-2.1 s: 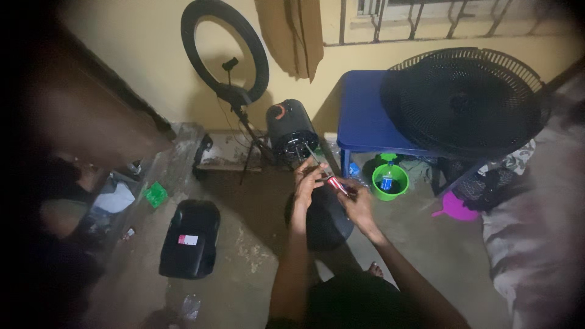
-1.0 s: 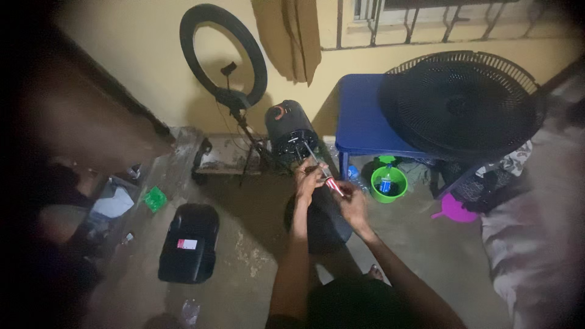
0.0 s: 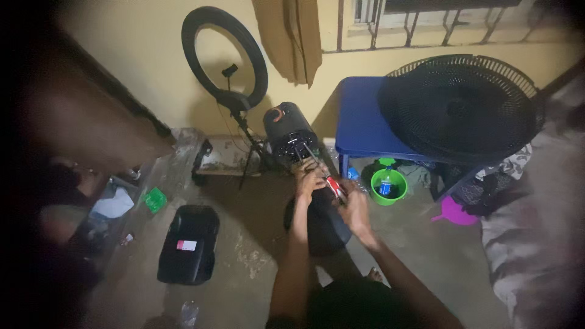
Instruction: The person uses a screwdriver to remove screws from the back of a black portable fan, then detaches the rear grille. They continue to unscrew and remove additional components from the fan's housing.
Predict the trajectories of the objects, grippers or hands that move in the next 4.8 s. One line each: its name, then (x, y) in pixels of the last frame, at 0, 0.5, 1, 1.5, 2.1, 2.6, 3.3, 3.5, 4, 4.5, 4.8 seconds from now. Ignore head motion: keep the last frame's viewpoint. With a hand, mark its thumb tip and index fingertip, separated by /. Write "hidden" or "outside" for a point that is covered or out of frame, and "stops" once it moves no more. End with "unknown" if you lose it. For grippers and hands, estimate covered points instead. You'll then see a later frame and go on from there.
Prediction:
left hand: (321, 168)/(319, 163) (327, 168)/(320, 165) (323, 169)/(325, 164) (323, 167)/(326, 162) (318, 168)/(324, 162) (308, 164)/(316, 159) (306, 169)/(312, 162) (309, 170)/(316, 164) (324, 174)/(331, 175) stops
right hand: (337, 198)/(337, 181) (339, 197)/(338, 181) (339, 191)/(337, 182) (341, 183)/(333, 179) (339, 183)/(331, 183) (338, 192)/(341, 182) (339, 194)/(330, 194) (336, 195)/(332, 199) (338, 194)/(336, 196) (340, 200)/(329, 202) (338, 196)/(337, 194)

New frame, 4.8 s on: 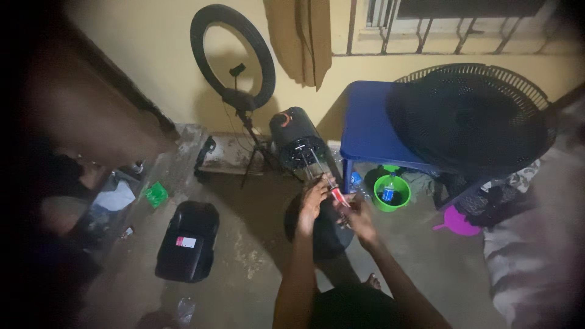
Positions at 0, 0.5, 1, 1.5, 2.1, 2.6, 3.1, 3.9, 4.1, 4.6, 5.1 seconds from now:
screwdriver with red and white flag-pattern handle: (334, 189) (334, 187) (332, 186) (336, 188) (320, 204) (319, 206) (320, 205) (316, 203) (317, 203) (316, 199) (316, 198)
left hand: (324, 176)/(330, 175) (326, 175)/(331, 171) (321, 172)/(328, 165) (331, 177)/(334, 171) (302, 178)/(307, 172) (307, 180)/(299, 171) (307, 175)/(300, 167) (313, 173)/(309, 165) stops
right hand: (342, 200)/(340, 198) (348, 195)/(339, 193) (344, 196)/(338, 185) (344, 211)/(349, 189) (333, 221)/(331, 209) (331, 222)/(326, 213) (331, 216)/(327, 207) (326, 214)/(322, 205) (326, 215)/(322, 205) (327, 212)/(322, 204) (327, 209)/(322, 203)

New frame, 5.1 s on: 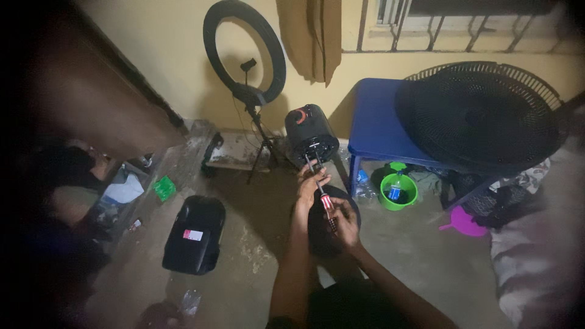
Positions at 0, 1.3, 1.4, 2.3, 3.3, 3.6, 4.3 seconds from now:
left hand: (323, 171)/(318, 162) (325, 172)/(314, 162) (324, 171)/(313, 162) (324, 170)/(314, 160) (318, 172)/(323, 176) stops
right hand: (335, 208)/(330, 202) (338, 208)/(332, 202) (338, 208)/(331, 202) (337, 203)/(327, 201) (331, 198)/(329, 191) (337, 195)/(328, 190) (322, 201)/(325, 192)

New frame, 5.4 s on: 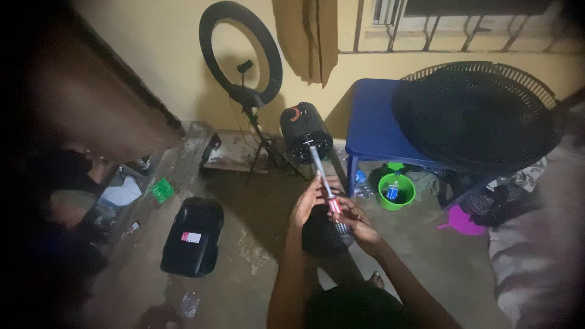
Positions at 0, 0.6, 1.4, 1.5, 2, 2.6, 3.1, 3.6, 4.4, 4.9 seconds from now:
screwdriver with red and white flag-pattern handle: (331, 197) (412, 187) (426, 179) (430, 175) (484, 151) (495, 153) (487, 157) (481, 152) stops
left hand: (316, 176)/(333, 182) (375, 188)/(379, 192) (391, 180)/(393, 181) (396, 177)/(397, 179) (451, 144)/(446, 140) (467, 148)/(458, 144) (459, 146)/(442, 145) (446, 132)/(427, 128) (332, 198)/(325, 190) (313, 249)/(311, 238)
right hand: (336, 215)/(334, 201) (401, 191)/(399, 183) (425, 178)/(424, 175) (428, 175)/(428, 172) (518, 149)/(513, 150) (534, 147)/(535, 153) (513, 157)/(518, 154) (485, 143)/(481, 140) (386, 195)/(384, 193) (361, 226)/(359, 227)

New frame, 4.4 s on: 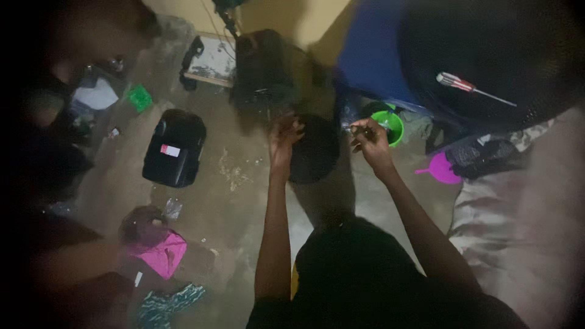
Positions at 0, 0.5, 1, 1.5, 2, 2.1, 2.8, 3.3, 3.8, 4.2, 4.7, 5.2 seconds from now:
small metal screw: hidden hidden hidden hidden hidden hidden (302, 180) (303, 170) (303, 166) (303, 169) (300, 150) (368, 107)
left hand: (295, 126)/(292, 116) (266, 174)/(268, 163) (277, 208)/(276, 200) (296, 200)/(294, 195) (302, 187)/(300, 182) (301, 186)/(299, 179) (301, 184)/(300, 182) (298, 171)/(301, 169) (300, 168)/(301, 165) (299, 172)/(299, 167) (294, 152)/(297, 145) (361, 109)/(363, 103)
right hand: (356, 130)/(354, 128) (322, 158)/(320, 159) (327, 203)/(324, 200) (316, 200)/(317, 200) (309, 186)/(309, 184) (309, 186)/(309, 182) (307, 184)/(309, 184) (306, 170)/(304, 171) (308, 166)/(305, 167) (310, 171)/(306, 169) (303, 151)/(301, 151) (372, 104)/(370, 107)

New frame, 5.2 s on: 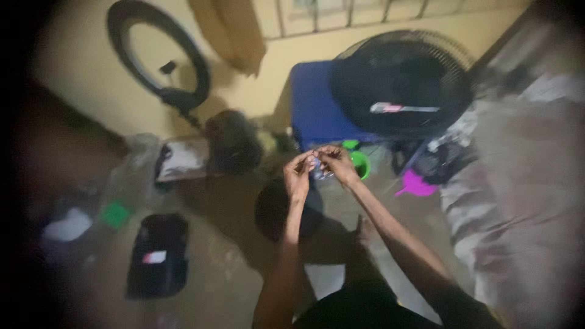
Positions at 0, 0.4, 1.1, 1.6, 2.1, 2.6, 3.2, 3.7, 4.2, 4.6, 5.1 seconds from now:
small metal screw: (315, 154) (402, 114) hidden hidden hidden (243, 141) (241, 139) hidden hidden hidden hidden
left hand: (311, 158)/(311, 153) (399, 119)/(401, 115) (412, 118)/(413, 121) (324, 110)/(326, 111) (221, 157)/(220, 155) (244, 145)/(242, 145) (240, 143)/(237, 141) (232, 147)/(221, 141) (244, 142)/(234, 135) (244, 139)/(231, 132) (247, 140)/(230, 131)
right hand: (317, 152)/(317, 154) (405, 116)/(404, 116) (413, 117)/(414, 118) (330, 109)/(329, 112) (238, 146)/(240, 143) (253, 144)/(248, 141) (251, 139)/(246, 137) (248, 127)/(245, 125) (228, 138)/(230, 129) (232, 135)/(233, 130) (236, 133)/(235, 128)

